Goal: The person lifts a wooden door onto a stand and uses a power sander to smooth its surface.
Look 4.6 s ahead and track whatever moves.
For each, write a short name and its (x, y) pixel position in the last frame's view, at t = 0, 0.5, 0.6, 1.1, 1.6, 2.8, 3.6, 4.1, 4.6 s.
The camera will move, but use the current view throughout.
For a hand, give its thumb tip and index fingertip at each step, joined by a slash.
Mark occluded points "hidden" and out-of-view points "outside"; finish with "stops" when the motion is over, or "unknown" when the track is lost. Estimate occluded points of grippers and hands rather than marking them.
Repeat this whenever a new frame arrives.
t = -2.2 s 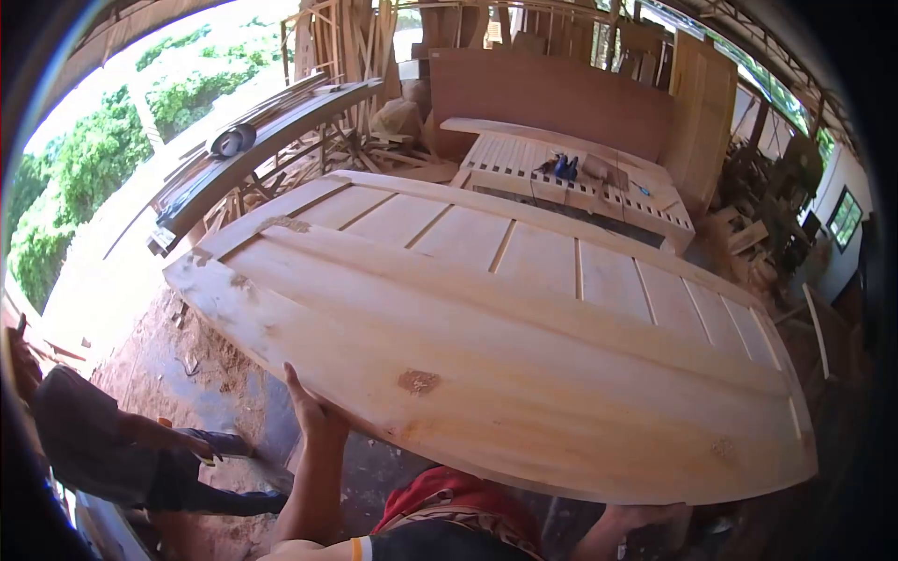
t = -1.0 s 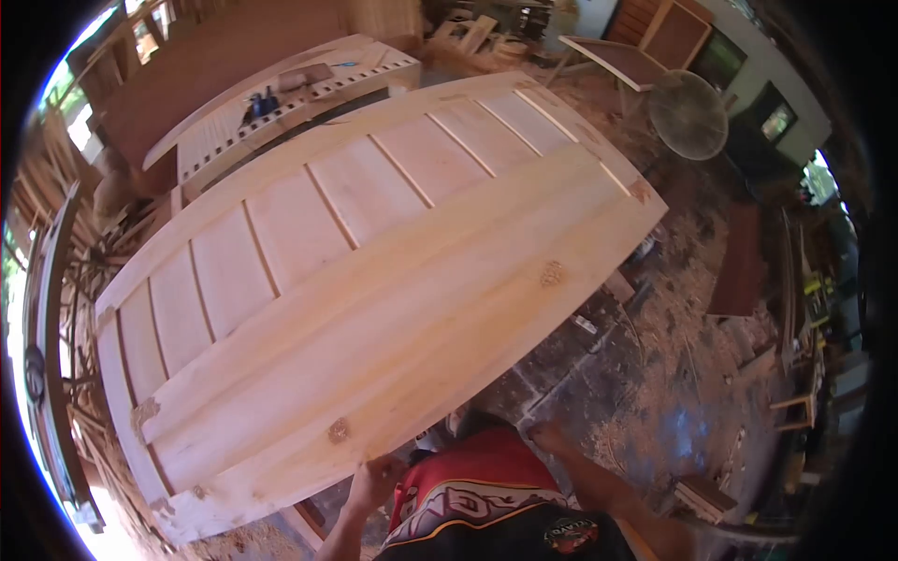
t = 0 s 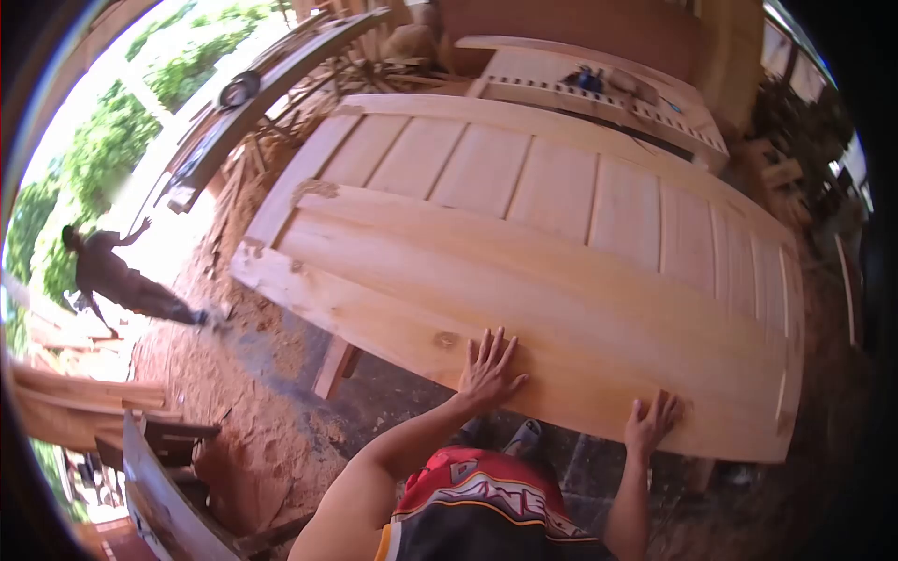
light wooden panel door: (526, 259) (526, 259) (526, 259) (526, 259) (526, 259) (641, 284) (647, 273) (654, 276) (674, 284)
left hand: (522, 377)/(509, 336) (486, 358)/(485, 321) (509, 379)/(516, 341) (622, 409)/(625, 370) (682, 415)/(682, 384) (655, 421)/(629, 436) (657, 398)/(636, 409) (651, 410)/(635, 409) (710, 451)/(694, 436)
right hand: (638, 404)/(663, 391) (552, 557)/(552, 560) outside outside outside (780, 435)/(773, 437) (783, 405)/(774, 410) (774, 420)/(770, 422) (743, 493)/(743, 494)

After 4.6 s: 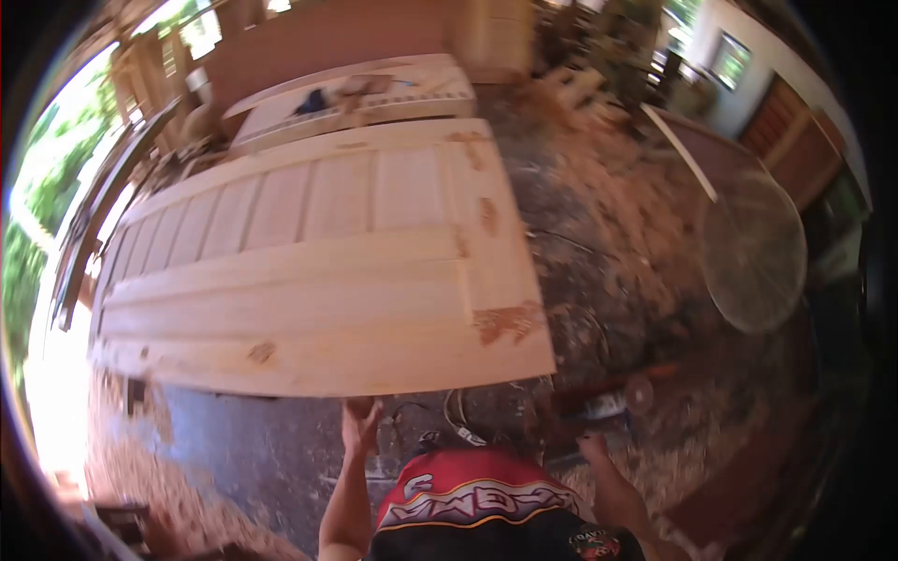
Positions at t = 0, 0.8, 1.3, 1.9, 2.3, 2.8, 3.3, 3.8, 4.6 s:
left hand: (379, 406)/(348, 392) (382, 412)/(353, 394) (398, 457)/(374, 439) (564, 491)/(552, 489) (572, 496)/(557, 496) (574, 500)/(570, 505) (603, 524)/(575, 528) (624, 536)/(588, 550) (633, 437)/(625, 442)
right hand: (575, 438)/(581, 437) (559, 546)/(559, 545) (606, 522)/(606, 523) (769, 343)/(782, 339) (773, 299)/(789, 295) (757, 336)/(768, 332) (659, 446)/(659, 448) (622, 427)/(624, 420) (626, 421)/(626, 410)

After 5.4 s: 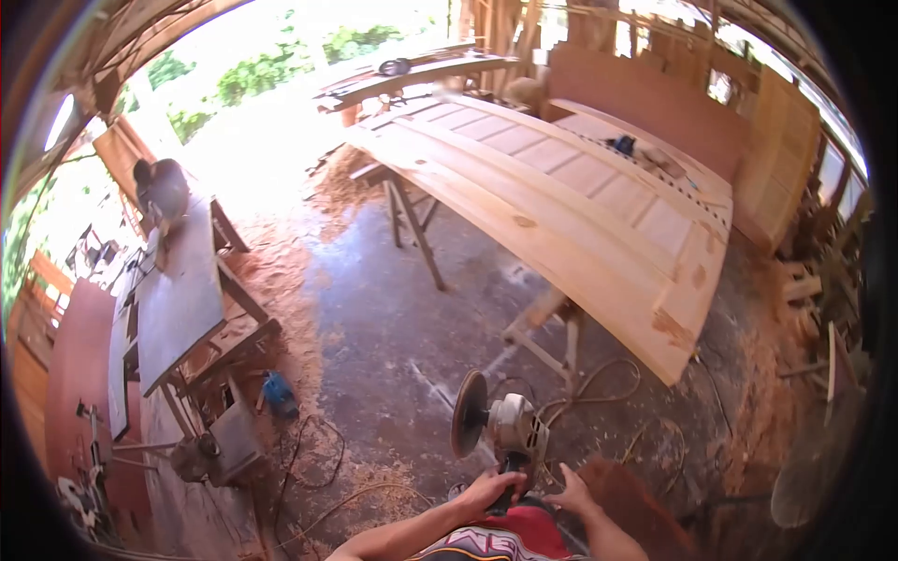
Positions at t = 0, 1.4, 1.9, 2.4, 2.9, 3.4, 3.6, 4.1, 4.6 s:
grey and blue power disc sander: (511, 435) (343, 221) (400, 152) (423, 148) (432, 152) (436, 149) (445, 159) (404, 154) (369, 158)
left hand: (524, 474)/(522, 478) (313, 202)/(312, 205) (374, 143)/(374, 143) (394, 132)/(396, 129) (307, 230)/(311, 233) (350, 135)/(350, 143) (372, 119)/(375, 121) (379, 131)/(382, 132) (350, 131)/(354, 132)
right hand: (543, 500)/(564, 463) (343, 228)/(356, 226) (392, 151)/(404, 148) (417, 145)/(427, 137) (364, 201)/(360, 213) (419, 149)/(424, 138) (424, 157)/(434, 154) (367, 138)/(372, 141) (331, 145)/(342, 150)

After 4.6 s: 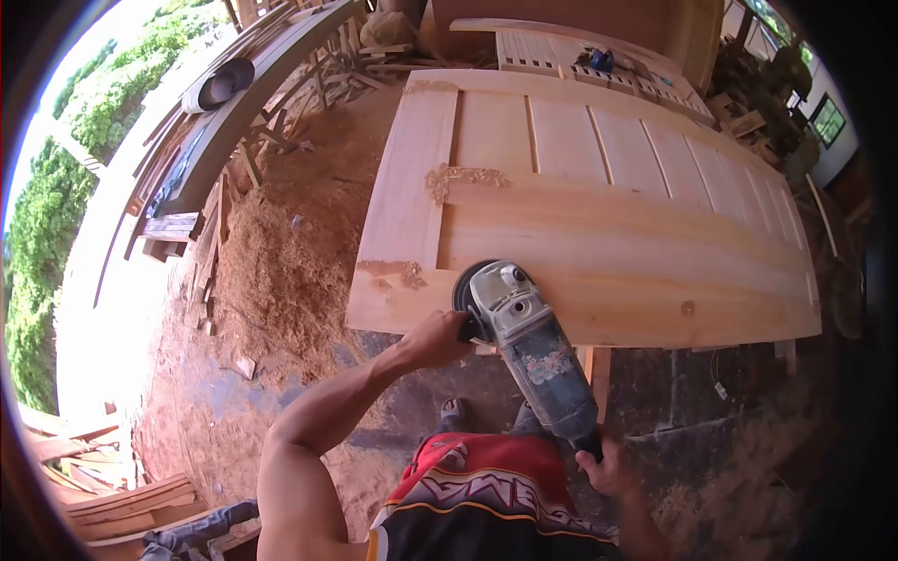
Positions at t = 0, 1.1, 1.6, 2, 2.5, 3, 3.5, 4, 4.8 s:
grey and blue power disc sander: (533, 348) (580, 344) (475, 335) (549, 343) (451, 319) (485, 308) (434, 254) (440, 277) (453, 253)
left hand: (471, 346)/(470, 332) (515, 330)/(511, 324) (413, 325)/(407, 313) (497, 347)/(482, 331) (388, 344)/(368, 322) (398, 341)/(380, 317) (353, 270)/(345, 255) (363, 284)/(353, 273) (374, 256)/(366, 249)
right hand: (577, 455)/(586, 427) (627, 435)/(634, 411) (549, 424)/(561, 378) (624, 436)/(629, 404) (543, 407)/(541, 361) (568, 402)/(566, 369) (510, 329)/(508, 293) (511, 357)/(514, 321) (522, 340)/(522, 304)

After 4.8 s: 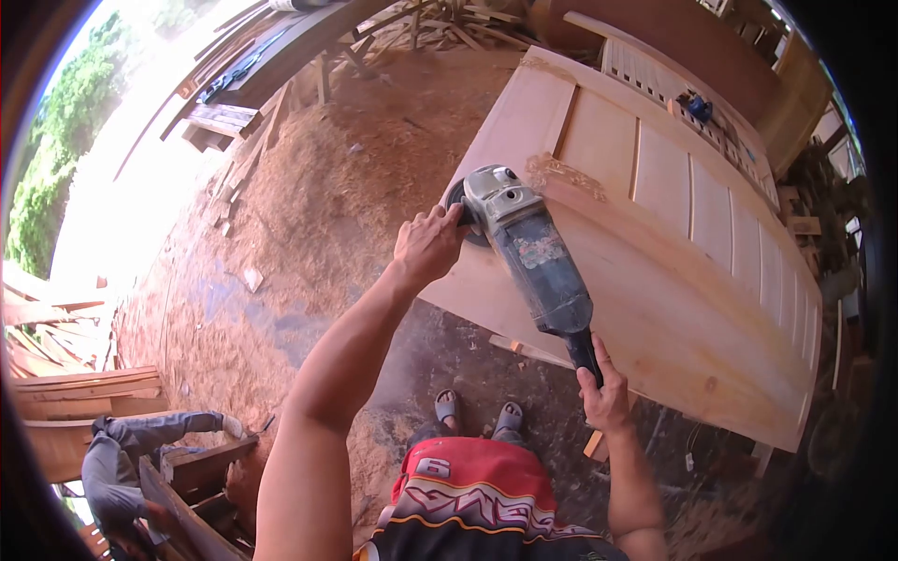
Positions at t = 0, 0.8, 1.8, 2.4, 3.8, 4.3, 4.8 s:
grey and blue power disc sander: (529, 247) (513, 240) (482, 313) (583, 363) (540, 323) (596, 370) (494, 309)
left hand: (467, 228)/(457, 215) (452, 225)/(442, 214) (414, 305)/(405, 286) (531, 353)/(523, 332) (488, 299)/(474, 285) (547, 346)/(539, 327) (447, 329)/(439, 290)
right hand: (585, 368)/(597, 333) (570, 366)/(583, 332) (542, 444)/(558, 411) (597, 490)/(612, 467) (571, 451)/(588, 421) (595, 494)/(609, 474) (551, 434)/(566, 401)

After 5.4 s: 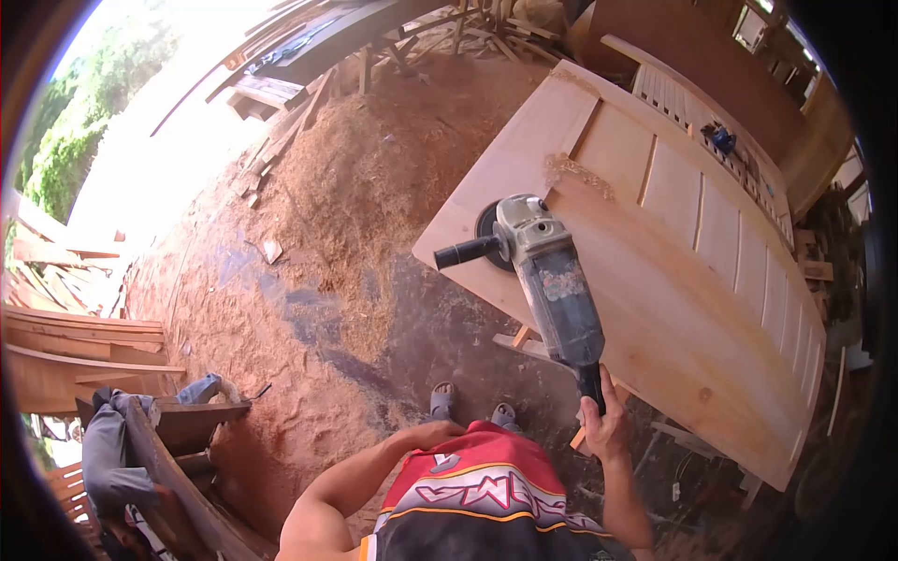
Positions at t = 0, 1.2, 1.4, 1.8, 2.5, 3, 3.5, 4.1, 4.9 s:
grey and blue power disc sander: (551, 276) (500, 256) (553, 268) (488, 268) (561, 322) (520, 276) (527, 300) (576, 168) (621, 161)
left hand: (463, 443)/(468, 433) (434, 274)/(430, 216) (481, 283)/(490, 224) (423, 297)/(420, 228) (489, 338)/(495, 268) (448, 303)/(452, 227) (456, 316)/(461, 249) (512, 182)/(515, 131) (554, 153)/(563, 135)
right hand: (585, 398)/(601, 369) (555, 387)/(570, 352) (589, 402)/(601, 376) (543, 399)/(555, 369) (584, 456)/(599, 431) (555, 413)/(571, 381) (560, 436)/(577, 408) (626, 267)/(631, 245) (674, 245)/(673, 229)

